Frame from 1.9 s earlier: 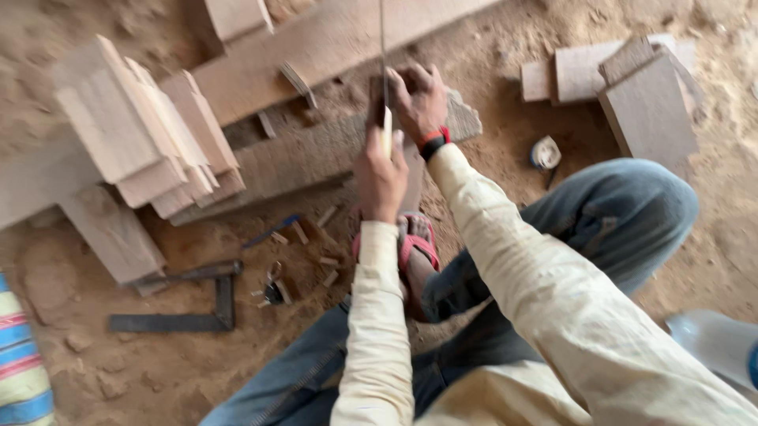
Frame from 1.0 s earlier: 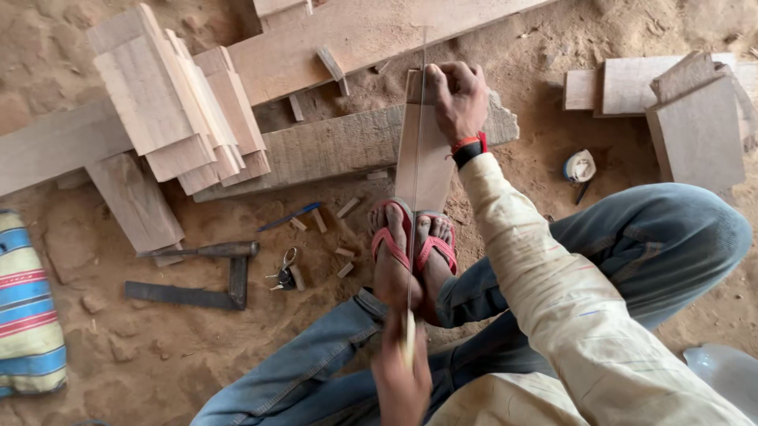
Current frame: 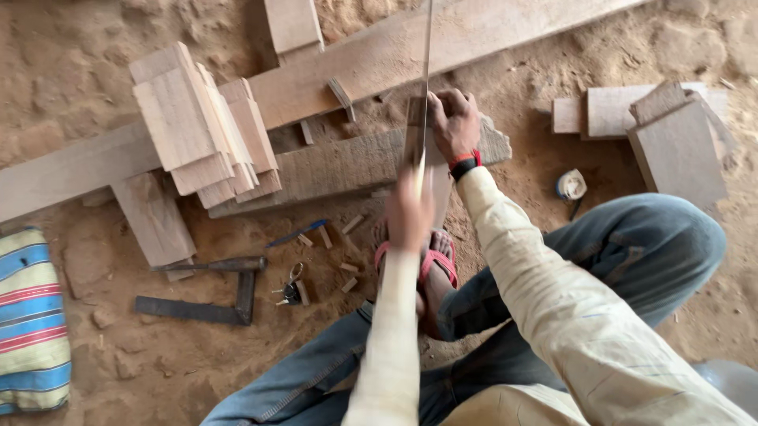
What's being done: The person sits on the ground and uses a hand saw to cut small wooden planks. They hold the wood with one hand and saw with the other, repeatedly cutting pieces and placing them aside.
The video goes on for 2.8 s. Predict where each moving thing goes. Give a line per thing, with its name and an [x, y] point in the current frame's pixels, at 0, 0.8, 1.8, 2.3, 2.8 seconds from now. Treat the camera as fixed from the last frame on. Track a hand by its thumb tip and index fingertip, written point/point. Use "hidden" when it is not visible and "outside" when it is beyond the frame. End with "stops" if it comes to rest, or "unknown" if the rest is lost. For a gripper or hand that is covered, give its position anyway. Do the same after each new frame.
hand saw with cream handle: [426, 89] [423, 92] [418, 120] [425, 61] [419, 198]
left hand: [433, 166]/[427, 169] [427, 189]/[414, 168] [426, 211]/[422, 202] [431, 154]/[427, 150] [420, 289]/[421, 273]

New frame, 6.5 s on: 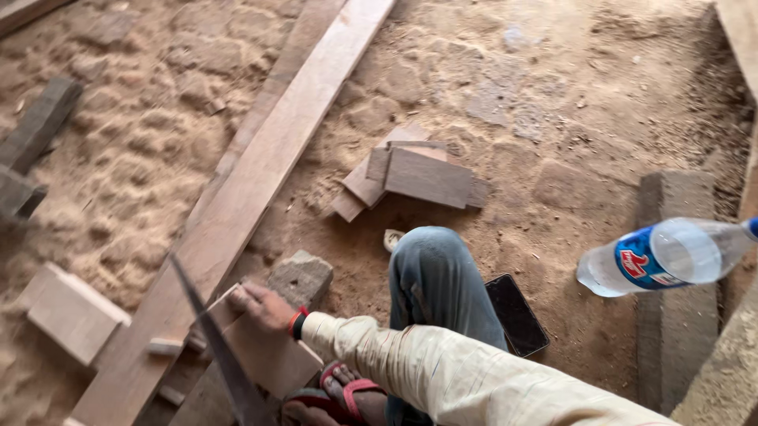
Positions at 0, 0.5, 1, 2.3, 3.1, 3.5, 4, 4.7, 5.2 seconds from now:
hand saw with cream handle: hidden [279, 378] [271, 358] [234, 281] [237, 272] [256, 308] [234, 289] [246, 306] [284, 361]
right hand: [228, 291]/[220, 282] [246, 263]/[242, 266] [246, 269]/[245, 266] [245, 271]/[248, 273] [255, 272]/[262, 276] [249, 279]/[258, 283] [248, 275]/[259, 279] stops

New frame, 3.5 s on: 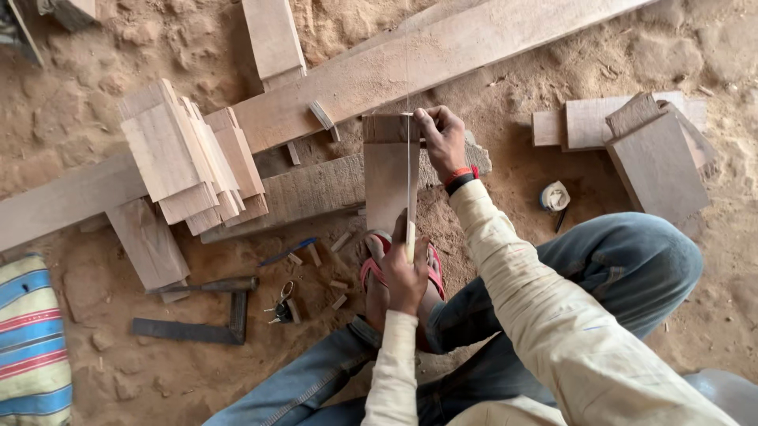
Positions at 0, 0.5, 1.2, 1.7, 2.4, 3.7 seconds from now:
hand saw with cream handle: [409, 142] [404, 109] [412, 133] [409, 203] [416, 205] [415, 208]
left hand: [422, 240]/[417, 244] [425, 201]/[406, 187] [424, 231]/[409, 206] [417, 305]/[400, 278] [426, 323]/[413, 297] [426, 318]/[412, 290]

